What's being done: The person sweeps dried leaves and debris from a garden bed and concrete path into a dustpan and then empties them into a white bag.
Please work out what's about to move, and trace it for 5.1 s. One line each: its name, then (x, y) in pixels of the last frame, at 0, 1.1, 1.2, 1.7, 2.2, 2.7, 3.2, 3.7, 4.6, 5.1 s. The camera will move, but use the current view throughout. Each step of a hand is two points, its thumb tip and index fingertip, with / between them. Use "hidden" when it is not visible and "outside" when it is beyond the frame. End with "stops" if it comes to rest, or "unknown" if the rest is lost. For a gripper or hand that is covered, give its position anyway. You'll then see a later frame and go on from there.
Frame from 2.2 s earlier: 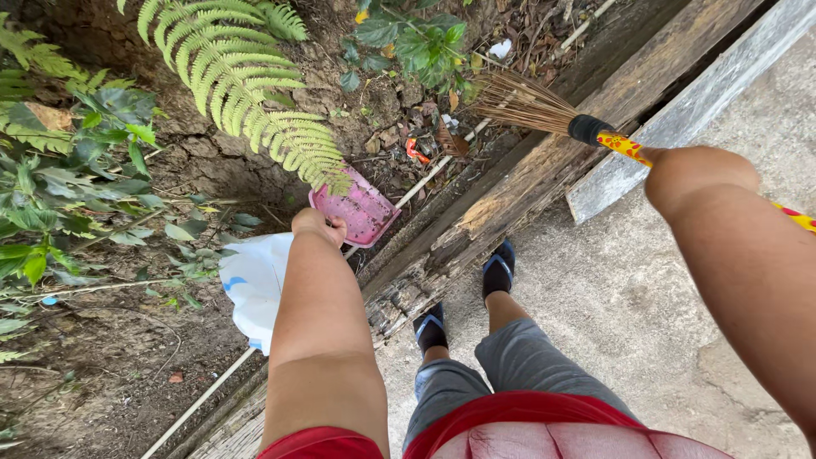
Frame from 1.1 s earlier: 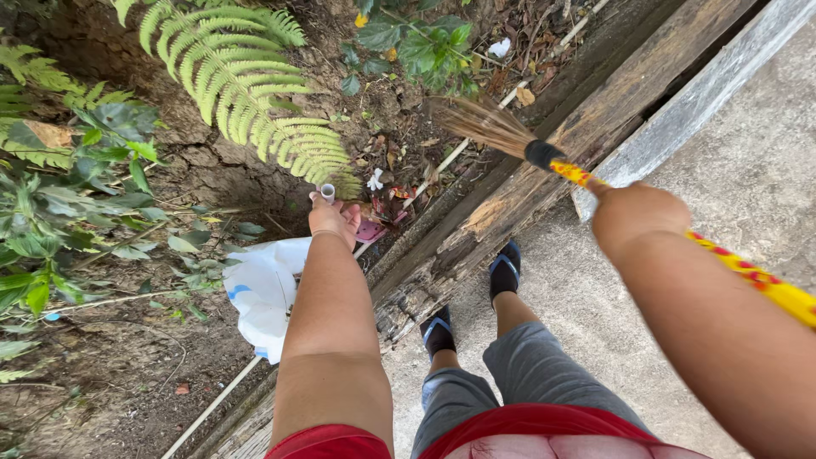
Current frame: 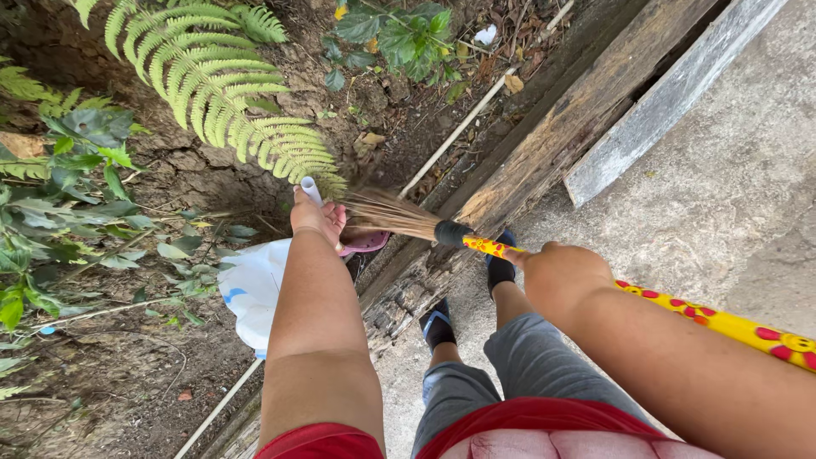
stick broom with yellow floral handle: (453, 235) (492, 198) (512, 171) (449, 227) (457, 232) (488, 216) (520, 187) (507, 179) (486, 240) (477, 237)
pink dustpan with white handle: (361, 237) (373, 244) (373, 243) (373, 246) (363, 236) (357, 231) (356, 225) (280, 265) (204, 310) (237, 309)
flat silvery wrapper: hidden (381, 223) (383, 217) (381, 233) (368, 225) (379, 235) (372, 229) (305, 265) (237, 323) (254, 335)
small orange wrapper: hidden hidden hidden hidden hidden hidden (339, 238) (268, 275) (189, 319) (264, 301)
left hand: (295, 189)/(317, 202) (298, 195)/(316, 198) (295, 194)/(316, 198) (292, 196)/(311, 199) (298, 202)/(313, 204) (329, 236)/(333, 239) (311, 278)/(319, 272) (230, 385)/(240, 350) (298, 360)/(273, 344) (322, 383)/(298, 364)
right hand: (534, 287)/(512, 251) (613, 248)/(568, 220) (616, 228)/(573, 191) (550, 266)/(514, 240) (532, 275)/(509, 244) (612, 254)/(563, 229) (664, 227)/(630, 206) (683, 220)/(649, 185) (641, 272)/(600, 242) (632, 264)/(586, 232)

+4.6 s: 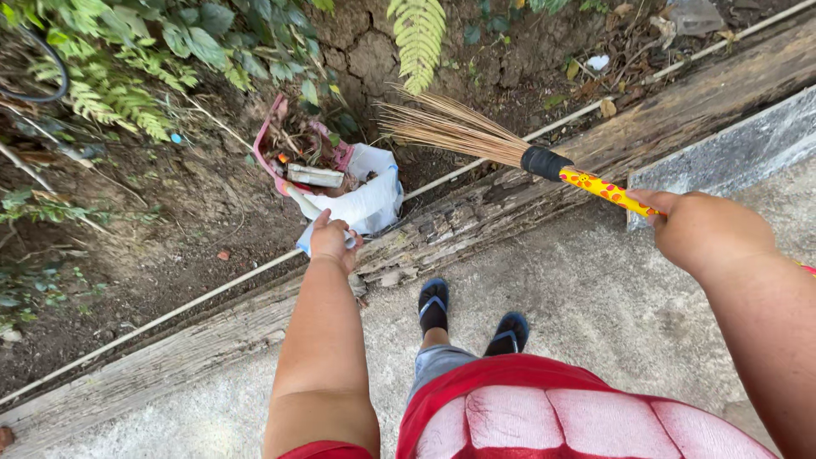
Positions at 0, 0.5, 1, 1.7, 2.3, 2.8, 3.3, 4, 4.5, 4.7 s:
stick broom with yellow floral handle: (546, 163) (540, 156) (529, 162) (554, 158) (566, 157) (483, 177) (448, 191) (480, 130) (563, 62) (507, 131)
pink dustpan with white handle: (301, 150) (318, 170) (314, 158) (300, 132) (283, 102) (285, 94) (291, 83) (312, 76) (313, 68) (326, 66)
flat silvery wrapper: (315, 176) (318, 197) hidden hidden hidden hidden hidden (396, 196) stops
small orange wrapper: (282, 158) (336, 177) (356, 181) hidden hidden hidden hidden hidden hidden hidden
left hand: (344, 225)/(328, 210) (348, 261)/(335, 241) (360, 255)/(342, 232) (362, 258)/(346, 229) (354, 251)/(333, 221) (337, 251)/(319, 224) (337, 247)/(321, 224) (345, 260)/(332, 243) (361, 258)/(346, 245) (364, 253)/(352, 240)
right hand: (661, 219)/(636, 195) (657, 205)/(628, 180) (648, 207)/(618, 182) (669, 212)/(644, 184) (696, 200)/(664, 172) (612, 168)/(584, 159) (513, 180)/(504, 180) (593, 114)/(561, 111) (674, 83)/(643, 83) (631, 108)/(604, 108)

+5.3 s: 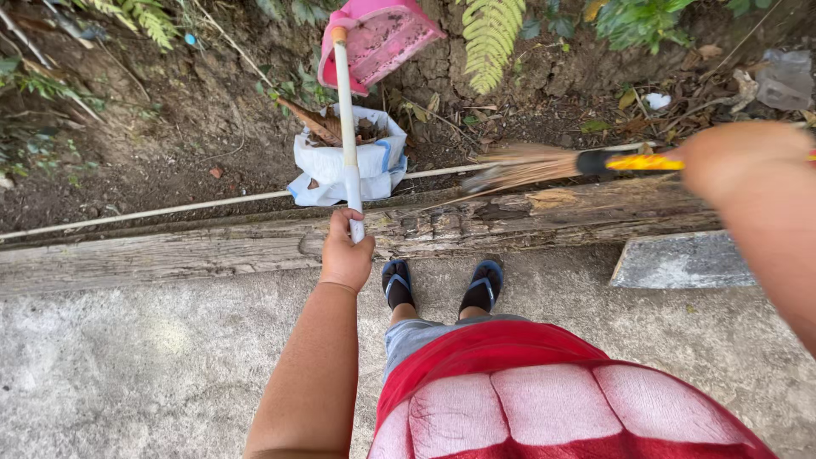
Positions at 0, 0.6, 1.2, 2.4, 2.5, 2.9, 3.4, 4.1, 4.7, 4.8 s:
stick broom with yellow floral handle: (595, 162) (501, 125) (662, 129) (524, 176) (530, 186) (731, 174) (591, 190) (592, 171) (769, 179) (763, 178)
pink dustpan with white handle: (375, 41) (391, 26) (412, 44) (442, 61) (447, 64) (440, 82) (452, 90) (449, 92) (469, 124) (477, 123)
flat silvery wrapper: (466, 165) (563, 130) (577, 111) (577, 111) (577, 111) (577, 111) (577, 111) (577, 111) (577, 111) (683, 84)
left hand: (371, 236)/(358, 218) (385, 220)/(371, 200) (392, 221)/(381, 201) (399, 219)/(392, 197) (399, 218)/(392, 195) (394, 216)/(387, 196) (398, 211)/(391, 191) (407, 199)/(392, 176) (433, 177)/(419, 164) (439, 172)/(435, 168)
right hand: (688, 163)/(696, 163) (562, 156)/(563, 155) (756, 166)/(749, 167) (592, 218)/(592, 217) (587, 217)/(581, 215) (785, 240)/(786, 234) (648, 230)/(648, 232) (660, 230)/(661, 227) outside outside

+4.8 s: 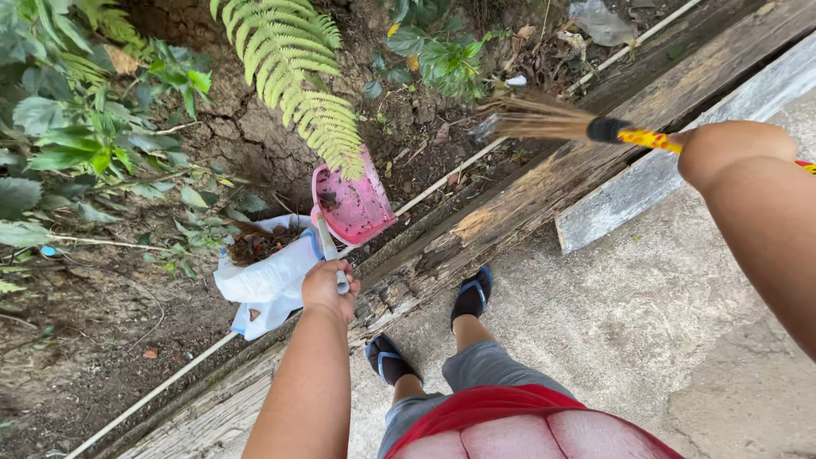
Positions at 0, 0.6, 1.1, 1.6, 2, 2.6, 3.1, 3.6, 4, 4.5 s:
stick broom with yellow floral handle: (607, 130) (519, 168) (523, 188) (594, 126) (533, 175) (626, 121) (573, 157) (586, 158) (589, 155) (583, 163)
pink dustpan with white handle: (352, 200) (336, 219) (366, 211) (366, 212) (369, 212) (401, 197) (414, 183) (416, 180) (411, 183) (388, 190)
left hand: (343, 263)/(339, 260) (320, 244)/(317, 242) (342, 231)/(343, 227) (343, 234)/(344, 232) (347, 230)/(349, 228) (384, 206)/(386, 206) (348, 173)/(363, 180) (362, 156)/(338, 165) (346, 174)/(320, 184) (377, 198)/(375, 198)
right hand: (704, 158)/(691, 156) (573, 193)/(573, 192) (604, 200)/(586, 192) (692, 154)/(675, 148) (600, 189)/(591, 187) (736, 130)/(722, 128) (683, 173)/(648, 154) (664, 192)/(639, 167) (659, 194)/(628, 166) (622, 208)/(621, 169)

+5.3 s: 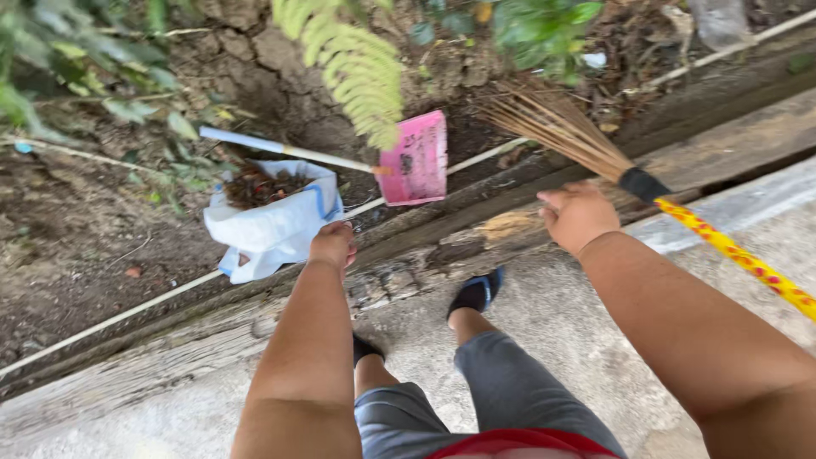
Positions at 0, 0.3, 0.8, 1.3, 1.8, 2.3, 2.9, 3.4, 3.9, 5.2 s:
white sack with blue stripes: (272, 217) (272, 217) (272, 217) (274, 229) (276, 230) (280, 234) (260, 207) (297, 235) (288, 242) (283, 247)
large dried brown leaf: hidden hidden (218, 220) (218, 220) (218, 220) (218, 220) (218, 220) (218, 220) (218, 220) (173, 249)
small orange wrapper: hidden hidden (278, 213) (278, 213) (278, 213) (283, 212) (223, 224) (257, 251) stops
left hand: (349, 223)/(349, 223) (312, 257)/(306, 255) (260, 258)/(251, 256) (229, 233)/(204, 230) (235, 285)/(219, 261) (246, 304)/(250, 274) (198, 289)/(164, 261) (243, 303)/(222, 271) (239, 308)/(224, 268) (232, 292)/(213, 257)
right hand: (543, 209)/(544, 191) (441, 240)/(443, 237) (321, 252)/(312, 226) (310, 275)/(299, 255) (331, 203)/(334, 198) (335, 191)/(337, 188) (360, 165)/(357, 163) (350, 190)/(360, 175) (305, 191)/(306, 177) (297, 266)/(279, 249)

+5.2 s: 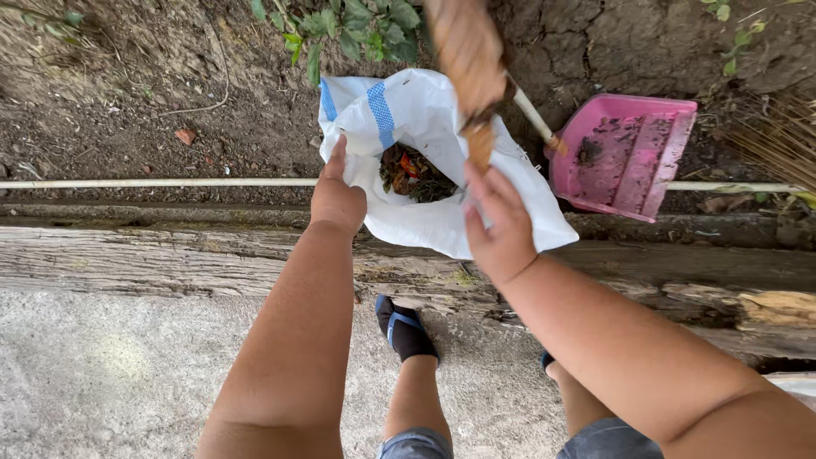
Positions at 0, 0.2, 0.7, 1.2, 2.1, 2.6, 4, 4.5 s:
white sack with blue stripes: (433, 168) (436, 171) (451, 129) (453, 101) (468, 123) (498, 176) (520, 179) (477, 180)
large dried brown leaf: (468, 64) (427, 187) (497, 98) (497, 98) (497, 98) (497, 98) hidden hidden
left hand: (347, 197)/(340, 138) (343, 196)/(334, 133) (337, 197)/(319, 134) (332, 181)/(292, 109) (362, 157)/(320, 112) (384, 118)/(377, 118) (407, 161)/(403, 150) (340, 84)/(367, 85)
right hand: (472, 207)/(468, 170) (461, 234)/(444, 210) (552, 152)/(577, 119) (599, 142)/(604, 62) (616, 130)/(630, 82) (643, 147)/(634, 130) (641, 88)/(660, 72) (562, 311)/(552, 293)

